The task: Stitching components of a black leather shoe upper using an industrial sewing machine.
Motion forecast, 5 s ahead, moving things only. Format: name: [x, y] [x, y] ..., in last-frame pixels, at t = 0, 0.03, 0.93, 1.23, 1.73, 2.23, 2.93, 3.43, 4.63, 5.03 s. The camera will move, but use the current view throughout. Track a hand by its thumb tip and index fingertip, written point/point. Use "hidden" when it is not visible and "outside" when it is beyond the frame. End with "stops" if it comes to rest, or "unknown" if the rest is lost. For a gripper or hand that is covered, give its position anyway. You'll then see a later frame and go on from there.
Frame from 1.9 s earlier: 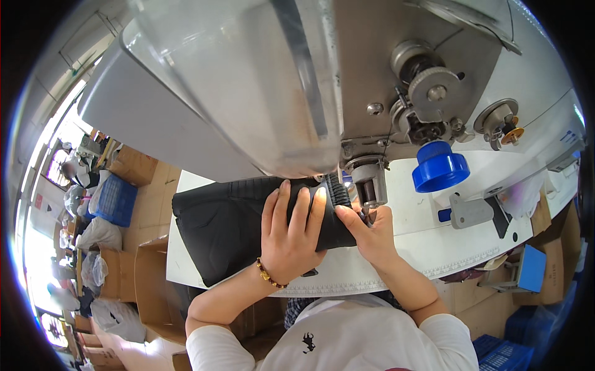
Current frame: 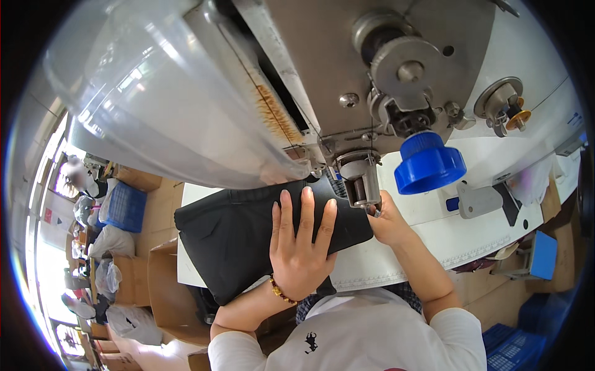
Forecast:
black leather shoe upper: [260, 234] [261, 234] [255, 220] [255, 221] [253, 218] [255, 220] [250, 209] [257, 200] [277, 183] [281, 182]
metal thread snips: [375, 211] [375, 211] [364, 211] [369, 218] [375, 217] [377, 213] [370, 207] [361, 205] hidden hidden
left hand: [324, 241]/[333, 205] [323, 241]/[332, 204] [314, 244]/[325, 201] [318, 245]/[341, 216] [318, 241]/[341, 213] [318, 239]/[342, 211] [314, 235]/[332, 200] [304, 229]/[324, 192] [315, 210]/[313, 197] [308, 212]/[324, 197]
right hand: [351, 213]/[343, 206] [352, 212]/[343, 206] [343, 210]/[334, 209] [346, 225]/[339, 218] [354, 213]/[349, 230] [356, 206]/[352, 228] [348, 192]/[348, 217] [344, 193]/[336, 213] [370, 168]/[359, 157] [369, 166]/[361, 159]

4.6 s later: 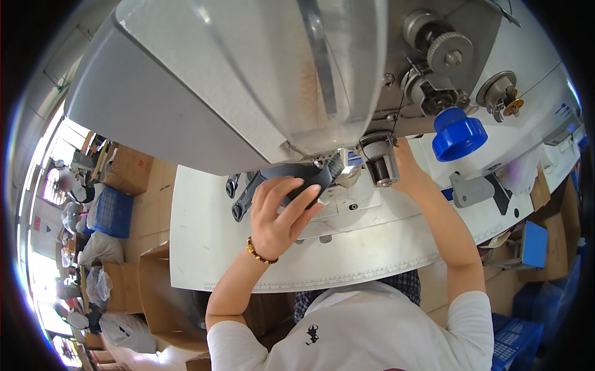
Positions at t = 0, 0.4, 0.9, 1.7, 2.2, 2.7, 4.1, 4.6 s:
black leather shoe upper: [277, 176] [281, 175] [276, 177] [264, 181] [283, 190] [275, 202] [262, 206] [265, 207]
left hand: [315, 203]/[314, 189] [309, 205]/[325, 189] [306, 201]/[321, 192] [305, 189]/[315, 178] [296, 216]/[294, 175] [263, 213]/[298, 177] [285, 225]/[321, 194] [287, 224]/[320, 189]
right hand: [368, 160]/[358, 149] [367, 159]/[361, 151] [368, 158]/[360, 147] [349, 150]/[346, 134] [362, 148]/[362, 143] [303, 225]/[299, 218] [324, 227]/[313, 219] [322, 219]/[312, 214]

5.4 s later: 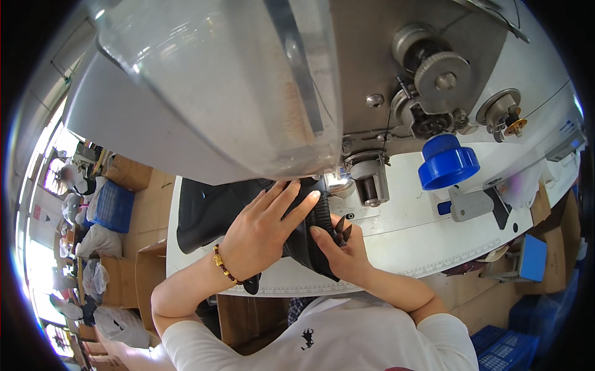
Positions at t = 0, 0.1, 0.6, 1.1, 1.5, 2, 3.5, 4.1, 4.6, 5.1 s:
black leather shoe upper: [256, 210] [256, 210] [260, 213] [275, 230] [271, 237] [281, 250] [296, 265] [306, 266] [309, 265] [309, 262]
metal thread snips: [341, 234] [341, 232] [342, 219] [346, 207] [357, 203] [375, 194] hidden hidden hidden hidden
left hand: [280, 228]/[315, 197] [280, 226]/[315, 196] [281, 218]/[313, 187] [269, 200]/[272, 179] [276, 186]/[275, 165] [217, 237]/[221, 221] [326, 204]/[321, 165] [321, 199]/[331, 168] [321, 189]/[330, 177] [316, 190]/[324, 156]
right hand: [317, 229]/[309, 228] [316, 229]/[308, 228] [317, 218]/[309, 217] [324, 210]/[315, 208] [332, 204]/[330, 210] [342, 210]/[379, 206] [359, 184]/[367, 193] [357, 200]/[354, 169] [358, 185]/[357, 179] [356, 184]/[349, 161]

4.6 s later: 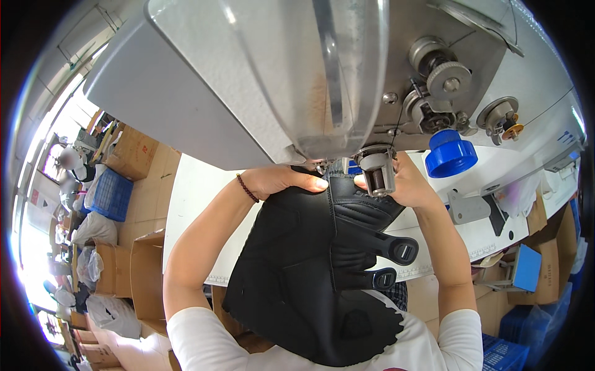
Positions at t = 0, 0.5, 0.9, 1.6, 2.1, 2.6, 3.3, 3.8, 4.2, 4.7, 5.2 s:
black leather shoe upper: [310, 258] [309, 256] [306, 255] [287, 242] [273, 218] [267, 203] [256, 210] [256, 220] [255, 221] [256, 213] [255, 212]
metal thread snips: hidden hidden hidden [384, 172] [372, 190] [359, 206] [357, 216] [365, 217] [362, 217] [359, 220] [357, 226]
left hand: [325, 185]/[334, 173] [320, 185]/[329, 153] [317, 182]/[328, 149] [272, 214]/[260, 162] [283, 329]/[296, 279] [320, 264]/[312, 234] [308, 242]/[326, 210] [312, 249]/[330, 211] [310, 247]/[329, 209] [308, 232]/[324, 207] [309, 232]/[324, 210]
right hand: [361, 182]/[360, 177] [360, 181]/[354, 158] [360, 170]/[359, 167] [352, 179]/[356, 178] [342, 194]/[346, 199] [329, 209]/[332, 202] [332, 223]/[329, 219] [336, 224]/[334, 220] [332, 222]/[332, 218] [329, 225]/[329, 219] [327, 236]/[329, 229]

